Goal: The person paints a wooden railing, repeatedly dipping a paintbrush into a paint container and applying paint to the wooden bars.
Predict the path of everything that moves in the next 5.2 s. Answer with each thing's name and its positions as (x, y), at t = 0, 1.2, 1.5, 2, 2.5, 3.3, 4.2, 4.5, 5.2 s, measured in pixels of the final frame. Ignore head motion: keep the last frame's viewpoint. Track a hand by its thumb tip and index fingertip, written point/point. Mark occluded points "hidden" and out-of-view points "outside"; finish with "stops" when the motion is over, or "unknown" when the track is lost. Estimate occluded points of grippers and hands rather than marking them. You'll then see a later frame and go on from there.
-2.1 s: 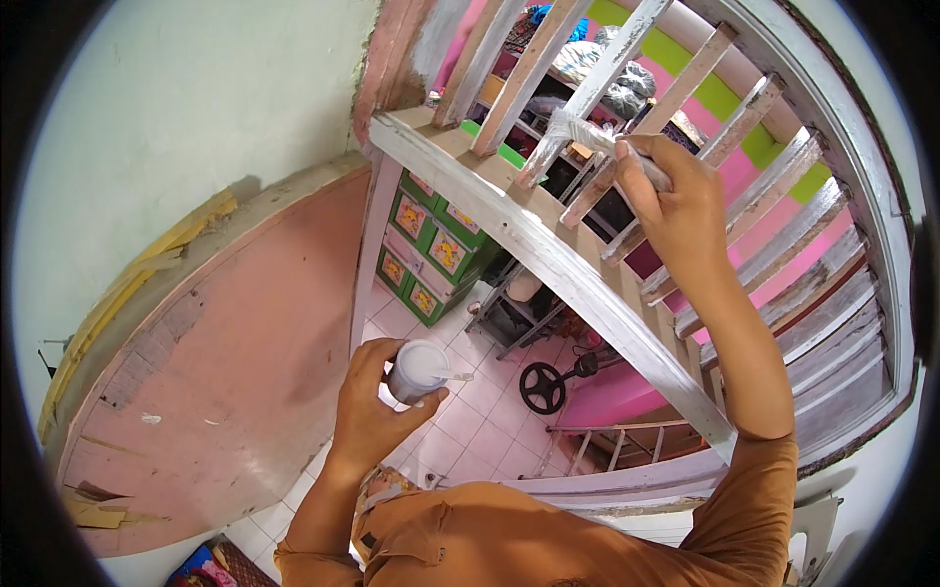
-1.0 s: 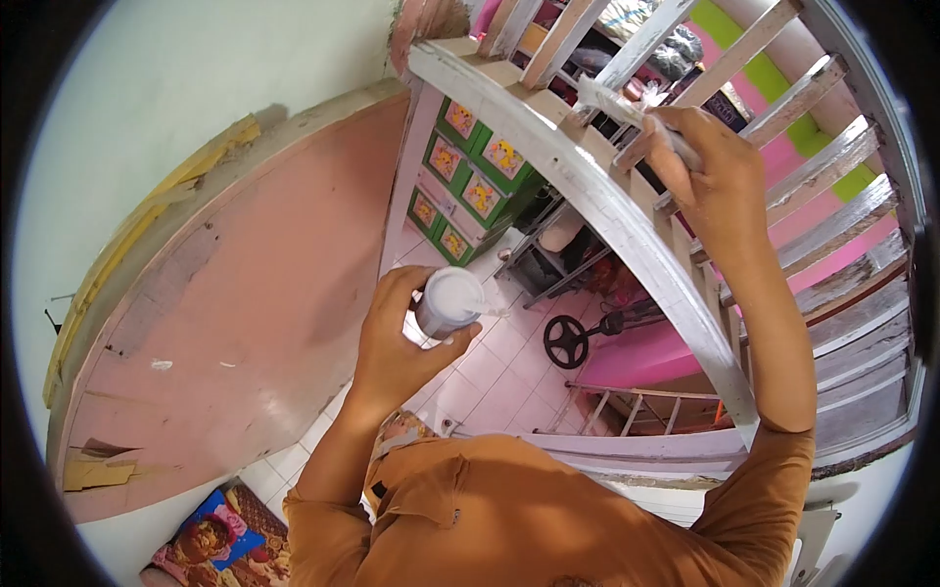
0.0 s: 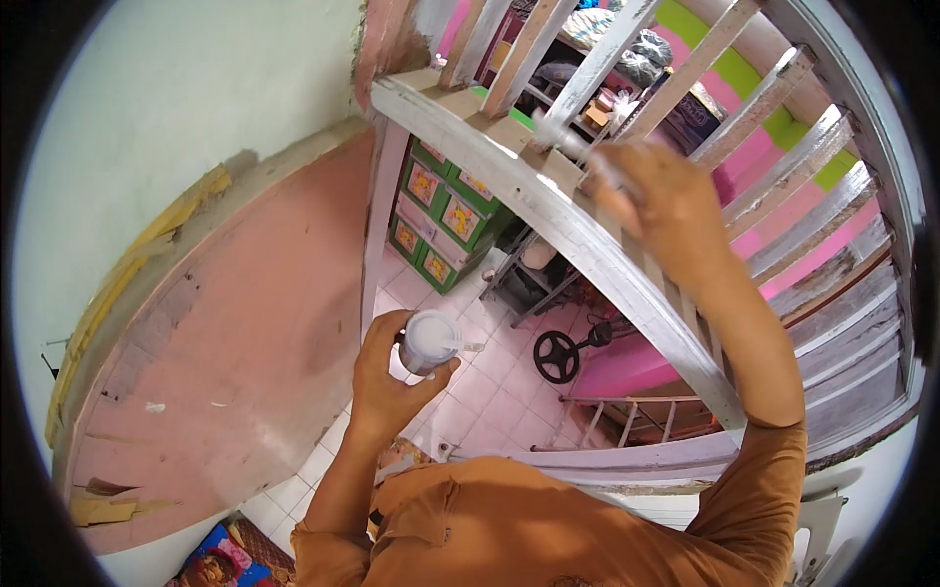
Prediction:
paint-covered paintbrush: (583, 153) (740, 11) outside (699, 32) (606, 140) (666, 70) (747, 8) (718, 70) (648, 330)
plastic cup of white paint with stirrer: (427, 342) (443, 355) (441, 356) (441, 354) (445, 361) (437, 358) (460, 357) (467, 351) (513, 350)
left hand: (447, 365)/(418, 318) (465, 379)/(435, 331) (464, 378)/(433, 331) (464, 378)/(433, 332) (464, 385)/(437, 336) (458, 384)/(432, 334) (482, 380)/(453, 329) (486, 375)/(459, 325) (528, 379)/(509, 318)
right hand: (602, 169)/(616, 153) (748, 22)/(757, 25) (753, 5)/(758, 5) (704, 31)/(711, 26) (607, 156)/(619, 145) (668, 93)/(683, 83) (759, 16)/(769, 19) (744, 69)/(746, 68) (672, 320)/(666, 315)

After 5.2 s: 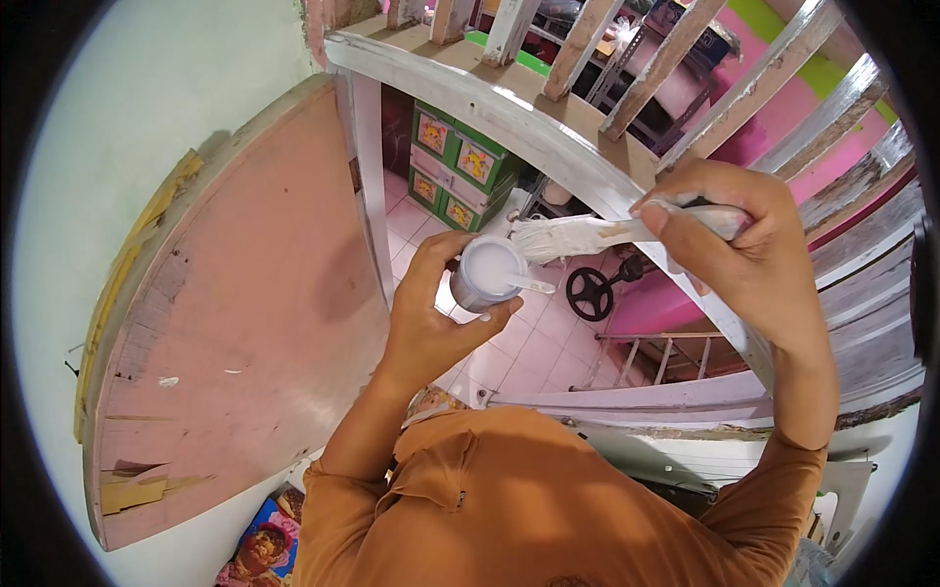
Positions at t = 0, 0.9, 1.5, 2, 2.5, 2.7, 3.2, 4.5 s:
paint-covered paintbrush: (617, 232) (597, 218) (679, 109) (715, 8) outside (683, 11) outside hidden
plastic cup of white paint with stirrer: (486, 274) (492, 271) (558, 139) (574, 44) (554, 61) (533, 81) (508, 117) (491, 141)
left hand: (508, 307)/(475, 240) (520, 301)/(488, 231) (608, 188)/(552, 94) (636, 75)/(555, 23) (605, 89)/(539, 40) (579, 108)/(517, 43) (554, 151)/(490, 84) (537, 177)/(483, 104)
right hand: (645, 217)/(641, 214) (639, 181)/(639, 207) (752, 98)/(725, 118) (772, 19)/(753, 43) (737, 9)/outside (698, 55)/(706, 29) unknown

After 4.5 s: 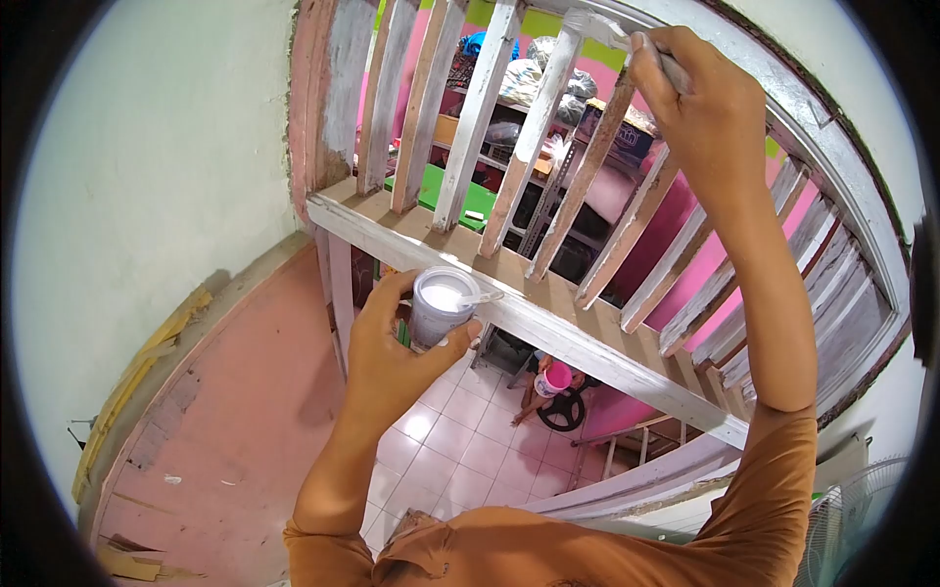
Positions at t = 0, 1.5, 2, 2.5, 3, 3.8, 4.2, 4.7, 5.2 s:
paint-covered paintbrush: (623, 40) (519, 240) (512, 251) (516, 254) (515, 242) (530, 231) (525, 246) (535, 242) (554, 273)
plastic cup of white paint with stirrer: (441, 307) (427, 345) (419, 361) (425, 360) (426, 358) (431, 357) (432, 353) (435, 356) (440, 362)
left hand: (474, 329)/(433, 279) (457, 371)/(420, 319) (444, 385)/(411, 335) (451, 383)/(418, 335) (449, 379)/(421, 333) (451, 378)/(426, 332) (460, 378)/(423, 329) (462, 381)/(428, 332) (465, 387)/(435, 335)
right hand: (632, 52)/(645, 46) (533, 265)/(544, 258) (530, 274)/(542, 266) (534, 266)/(545, 259) (536, 271)/(549, 261) (543, 269)/(545, 250) (551, 264)/(556, 250) (553, 258)/(562, 252) (586, 261)/(588, 253)

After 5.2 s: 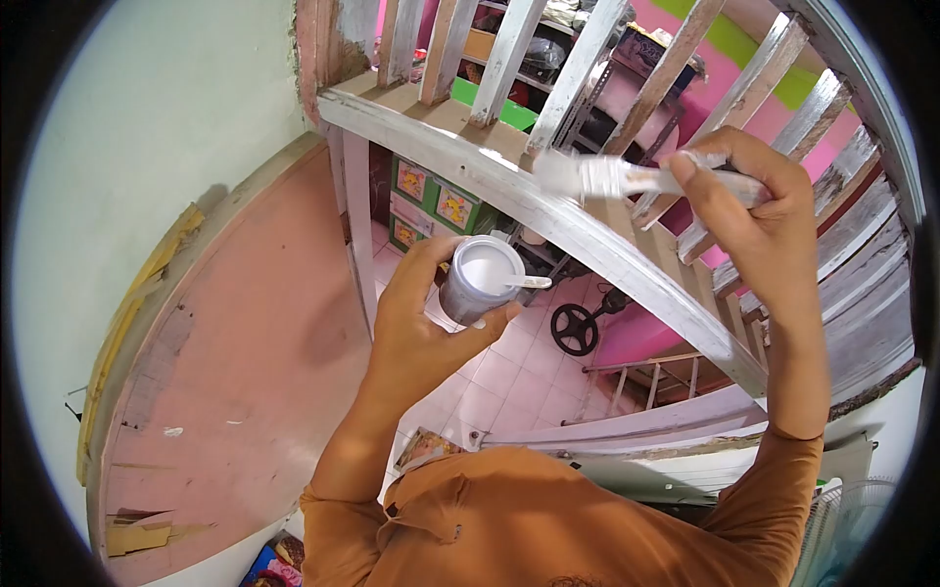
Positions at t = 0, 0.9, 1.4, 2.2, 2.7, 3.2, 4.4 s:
paint-covered paintbrush: (639, 179) (629, 215) (705, 161) (746, 103) (774, 88) (755, 95) (799, 31)
plastic cup of white paint with stirrer: (479, 279) (516, 262) (597, 175) (600, 150) (564, 185) (524, 242) (512, 282)
left hand: (508, 311)/(474, 245) (549, 297)/(516, 225) (634, 208)/(578, 134) (643, 178)/(580, 117) (604, 218)/(555, 156) (558, 276)/(522, 212) (543, 312)/(511, 250)
right hand: (682, 170)/(680, 163) (670, 186)/(665, 195) (750, 147)/(735, 162) (755, 147)/(773, 126) (782, 123)/(801, 105) (759, 132)/(779, 121) (807, 43)/(814, 31)

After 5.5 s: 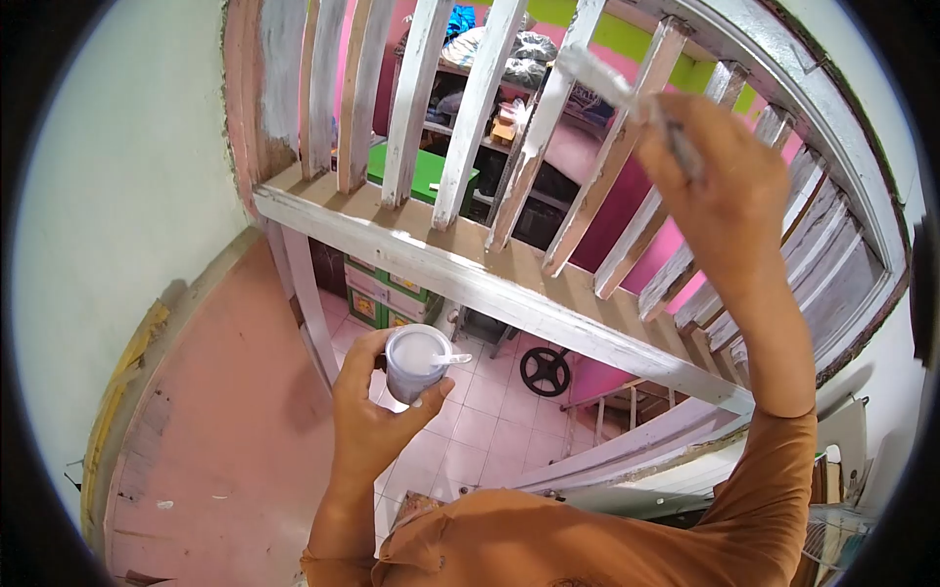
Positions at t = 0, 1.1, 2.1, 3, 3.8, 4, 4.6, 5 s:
paint-covered paintbrush: (629, 98) (523, 248) (535, 247) (546, 207) (528, 231) (531, 245) (523, 256) (533, 256)
plastic cup of white paint with stirrer: (416, 364) (409, 388) (409, 388) (410, 387) (406, 388) (405, 388) (405, 382) (407, 380)
left hand: (447, 385)/(408, 340) (436, 409)/(399, 368) (436, 407)/(399, 366) (437, 406)/(398, 363) (433, 407)/(395, 365) stops
right hand: (634, 132)/(660, 119) (553, 285)/(551, 266) (565, 289)/(552, 262) (574, 259)/(554, 228) (570, 273)/(556, 247) (566, 291)/(549, 262) (553, 285)/(547, 258) (560, 283)/(556, 256)

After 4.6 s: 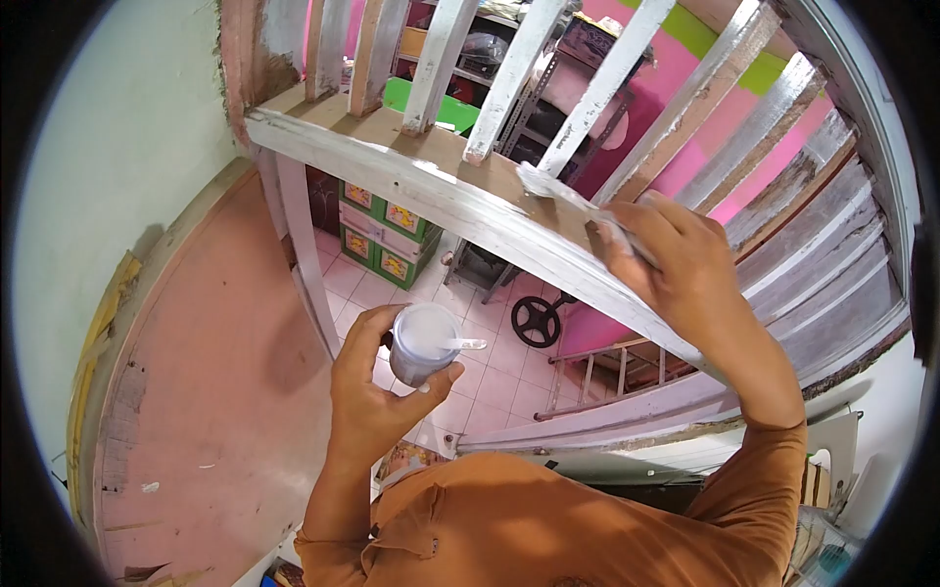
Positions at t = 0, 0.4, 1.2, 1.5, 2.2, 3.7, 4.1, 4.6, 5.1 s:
paint-covered paintbrush: (585, 207) (592, 208) (710, 121) (758, 55) (689, 334) (645, 363) (689, 329) (746, 228) (774, 175)
plastic cup of white paint with stirrer: (423, 345) (425, 343) (446, 348) (456, 356) (494, 366) (548, 373) (587, 356) (648, 240) (663, 177)
left hand: (452, 369)/(412, 317) (453, 367)/(413, 316) (476, 373)/(438, 318) (478, 381)/(450, 329) (510, 396)/(489, 335) (563, 400)/(546, 338) (597, 393)/(584, 311) (676, 282)/(628, 191) (705, 213)/(640, 146)
right hand: (614, 245)/(615, 213) (618, 243)/(621, 213) (721, 147)/(744, 134) (767, 79)/(773, 67) (720, 362)/(723, 339) (674, 367)/(679, 354) (734, 305)/(726, 319) (796, 238)/(775, 248) (813, 196)/(794, 195)

